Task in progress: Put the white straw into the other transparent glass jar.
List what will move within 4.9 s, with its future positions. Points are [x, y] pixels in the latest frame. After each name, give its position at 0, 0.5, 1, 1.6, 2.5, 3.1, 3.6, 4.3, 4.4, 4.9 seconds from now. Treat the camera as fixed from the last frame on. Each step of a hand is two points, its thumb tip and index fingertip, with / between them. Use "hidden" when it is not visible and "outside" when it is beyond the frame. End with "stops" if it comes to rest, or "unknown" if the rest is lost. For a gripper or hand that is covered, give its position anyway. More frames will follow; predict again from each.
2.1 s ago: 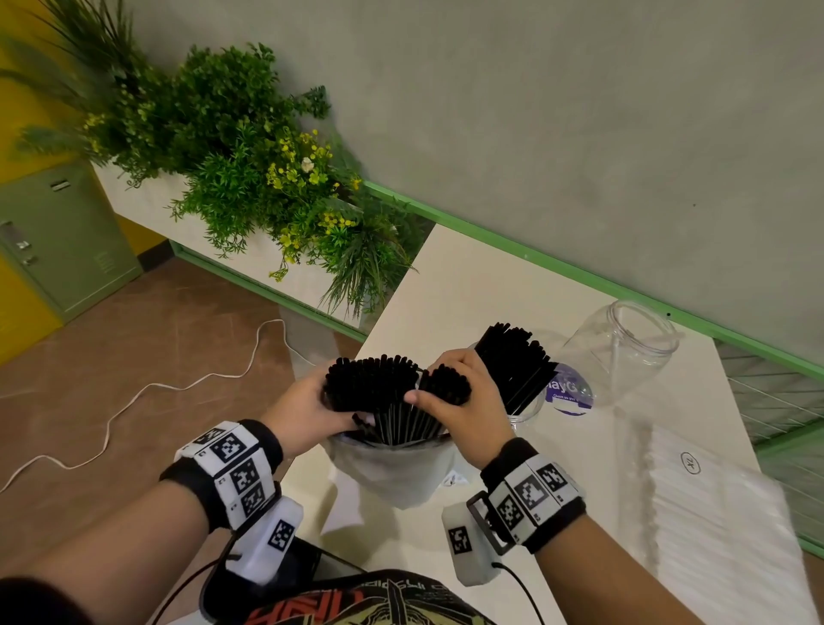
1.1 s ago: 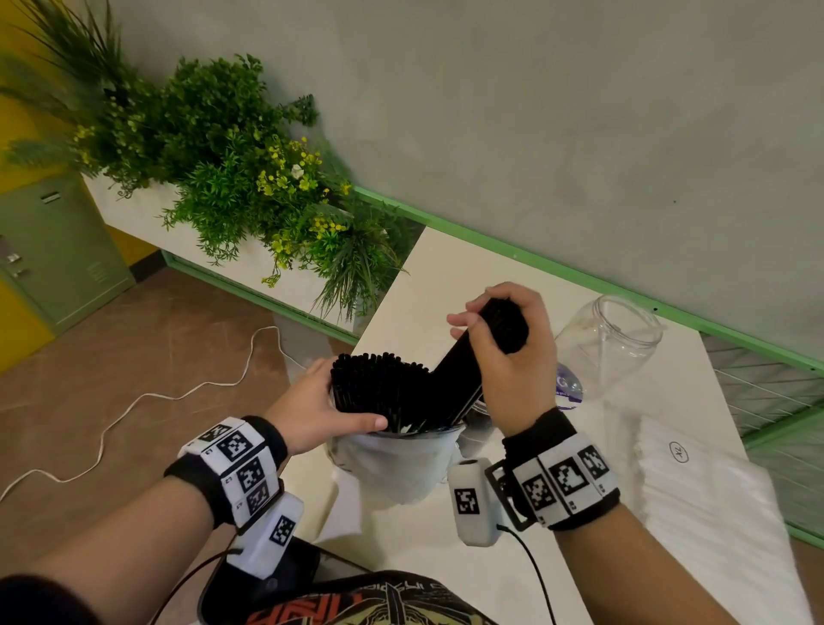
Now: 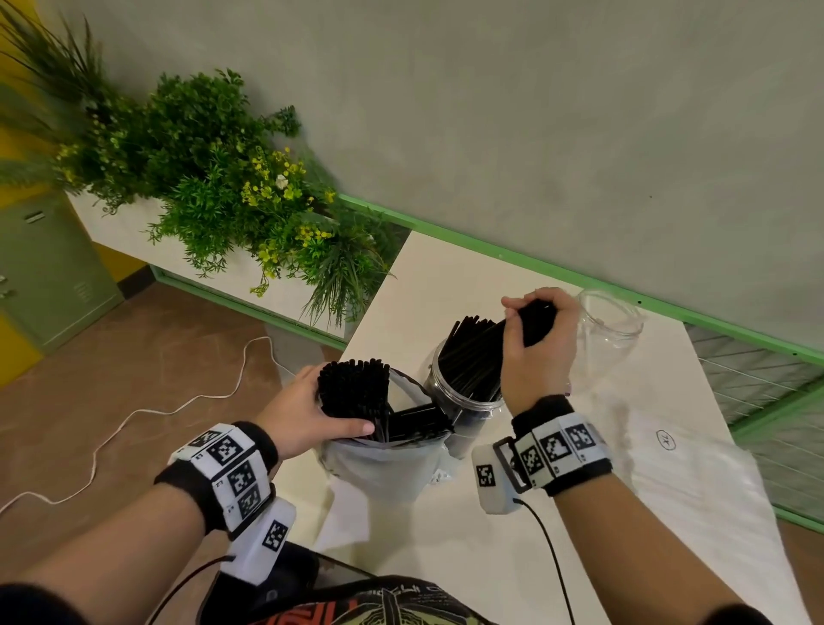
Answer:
bunch of black straws: [502, 344] [466, 368] [475, 363] hidden hidden hidden hidden hidden hidden hidden
left hand: [377, 429]/[354, 375] [372, 418]/[353, 372] [369, 416]/[350, 369] stops
right hand: [515, 314]/[532, 294] [448, 367]/[445, 350] [496, 360]/[477, 333] [507, 362]/[492, 362] [459, 356]/[451, 331] [457, 342]/[459, 317] [468, 350]/[478, 301] [464, 334]/[466, 316] [463, 336]/[466, 310] [460, 333]/[454, 328]

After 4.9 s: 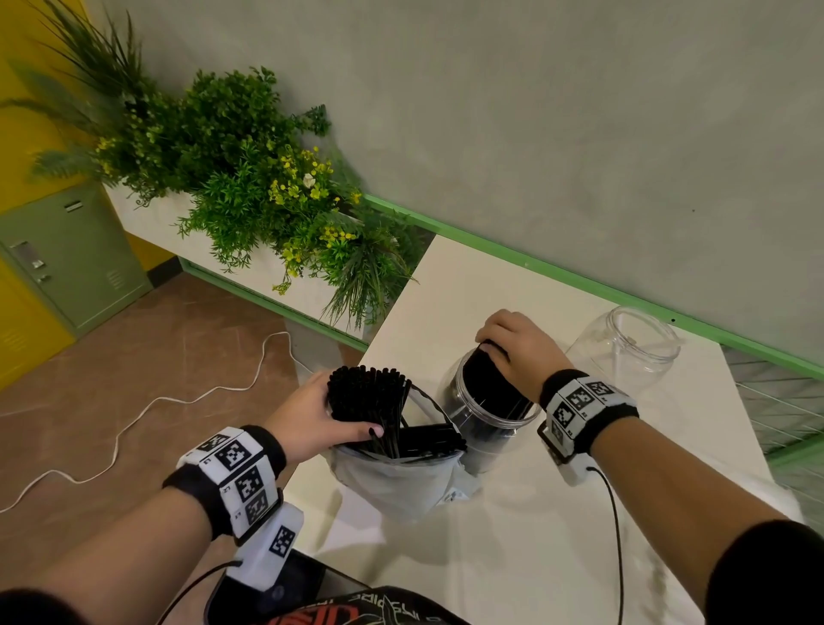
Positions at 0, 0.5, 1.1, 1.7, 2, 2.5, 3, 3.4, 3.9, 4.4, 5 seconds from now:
bunch of black straws: hidden hidden hidden hidden hidden hidden hidden [431, 414] [469, 387] [491, 368] [582, 334]
left hand: [384, 431]/[368, 382] [385, 431]/[369, 385] [390, 439]/[367, 387] [395, 430]/[375, 382] [375, 407]/[362, 383] [382, 408]/[375, 387] [388, 422]/[369, 381] [394, 433]/[373, 382] [390, 429]/[370, 378] [397, 429]/[375, 382] [396, 432]/[375, 376]
right hand: [485, 349]/[479, 343] [482, 353]/[486, 318] [410, 460]/[424, 409] [419, 416]/[419, 399] [408, 428]/[415, 361] [356, 460]/[429, 364] [392, 423]/[400, 397] [398, 416]/[412, 410] [470, 352]/[506, 315] [508, 312]/[535, 279] [643, 280]/[698, 258]

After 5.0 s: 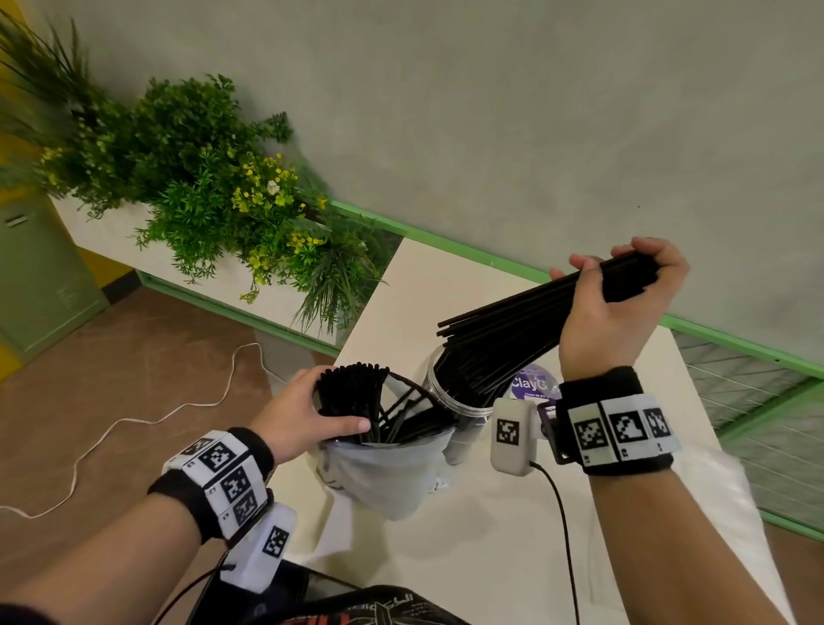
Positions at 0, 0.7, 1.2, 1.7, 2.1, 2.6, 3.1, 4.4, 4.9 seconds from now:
plastic bag of black straws: [381, 445] [374, 442] [376, 443] [376, 446] [377, 446] [375, 443] [371, 441] [358, 447] [353, 444]
bunch of black straws: [538, 320] [495, 349] [469, 370] hidden hidden hidden hidden hidden hidden
left hand: [369, 424]/[348, 375] [366, 417]/[342, 371] [368, 419]/[343, 372] [368, 422]/[346, 378] [369, 421]/[348, 381] [362, 413]/[343, 374] [359, 413]/[343, 372] [357, 413]/[344, 388] [359, 404]/[343, 388]
right hand: [588, 267]/[632, 244] [527, 313]/[543, 284] [464, 358]/[462, 341] [474, 393]/[489, 349] [432, 369]/[476, 313] [464, 338]/[477, 317] [446, 336]/[455, 318] [378, 460]/[422, 387] [361, 459]/[393, 385]

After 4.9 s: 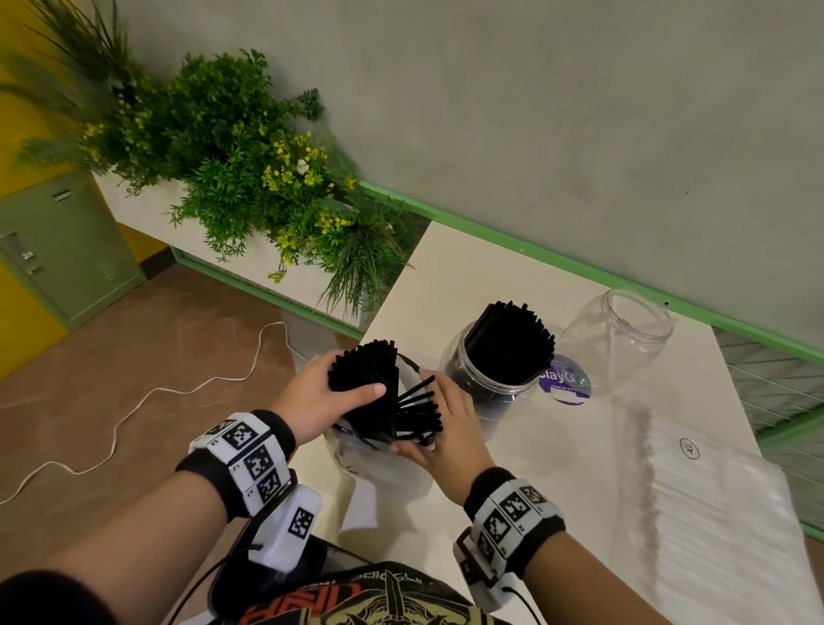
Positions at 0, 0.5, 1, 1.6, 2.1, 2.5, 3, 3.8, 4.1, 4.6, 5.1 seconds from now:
plastic bag of black straws: [377, 425] [377, 419] [384, 430] [388, 432] [391, 429] [396, 427] [402, 422] stops
bunch of black straws: hidden hidden hidden [431, 376] [444, 364] [482, 339] [545, 306] [537, 329] [530, 327] [512, 328] [517, 346]
left hand: [385, 386]/[368, 370] [390, 387]/[373, 365] [385, 405]/[375, 364] [384, 395]/[373, 359] [391, 394]/[373, 359] [392, 387]/[372, 359] [392, 379]/[378, 358] stops
right hand: [384, 441]/[418, 369] [365, 424]/[400, 352] [373, 407]/[399, 384] [403, 366]/[419, 366] [440, 344]/[456, 297] [501, 285]/[518, 251] [597, 242]/[637, 207] [569, 293]/[593, 265] [564, 291]/[587, 261] [508, 304]/[517, 283] [538, 325]/[540, 290]

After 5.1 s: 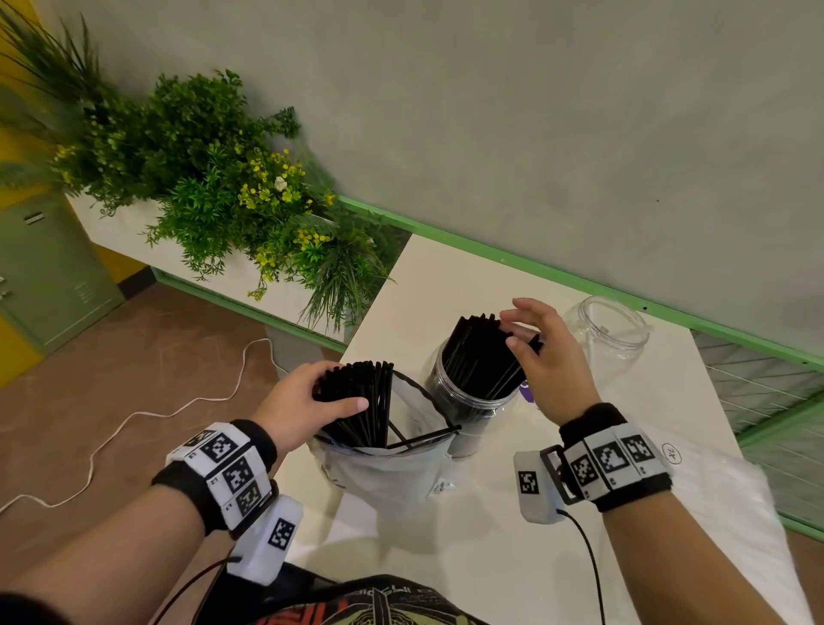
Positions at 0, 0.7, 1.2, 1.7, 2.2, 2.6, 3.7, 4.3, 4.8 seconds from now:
right hand: [512, 339]/[513, 304] [525, 367]/[522, 343] [509, 376]/[499, 352] [480, 364]/[477, 338] [457, 368]/[476, 314] [451, 344]/[447, 313] [457, 321]/[462, 309] [442, 334]/[448, 317] [446, 395]/[444, 371]

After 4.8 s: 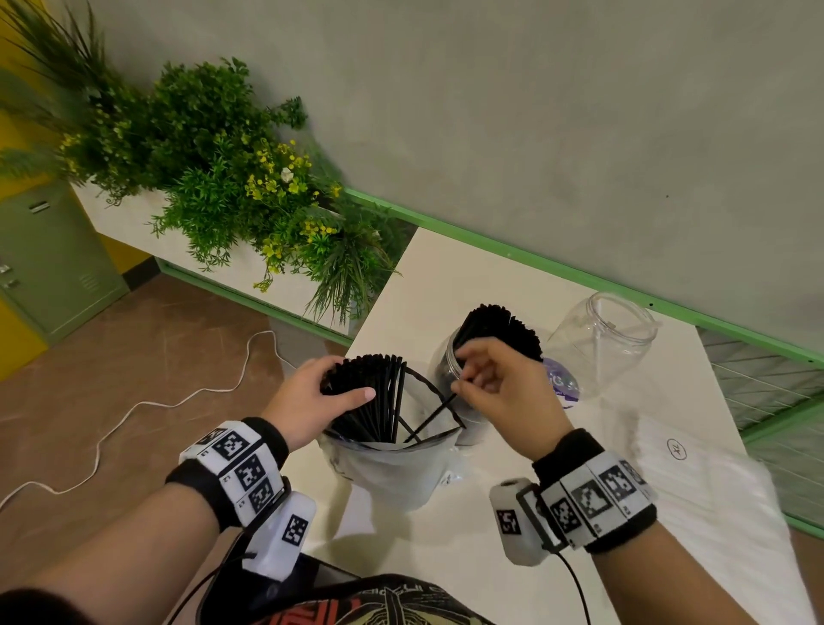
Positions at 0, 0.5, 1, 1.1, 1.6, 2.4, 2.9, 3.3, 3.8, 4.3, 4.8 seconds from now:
plastic bag of black straws: [386, 437] [376, 439] [370, 436] [368, 434] [366, 439] [362, 436] [362, 434] [361, 429] [370, 444] [387, 439] [391, 437]
bunch of black straws: hidden hidden hidden hidden hidden hidden hidden hidden [407, 396] [508, 322] [564, 309]
left hand: [372, 390]/[357, 371] [368, 390]/[355, 374] [363, 403]/[353, 376] [359, 403]/[348, 376] [366, 413]/[342, 369] [362, 400]/[340, 364] [375, 395]/[352, 367] [376, 397]/[358, 372] [372, 407]/[354, 370] [370, 396]/[357, 366] [373, 392]/[361, 363]
right hand: [457, 387]/[456, 363] [409, 416]/[414, 407] [409, 438]/[401, 417] [404, 442]/[399, 415] [396, 416]/[376, 413] [390, 395]/[390, 400] [354, 453]/[387, 381] [336, 435]/[370, 369] [380, 403]/[385, 402] [515, 269]/[511, 270] [585, 259]/[595, 255]

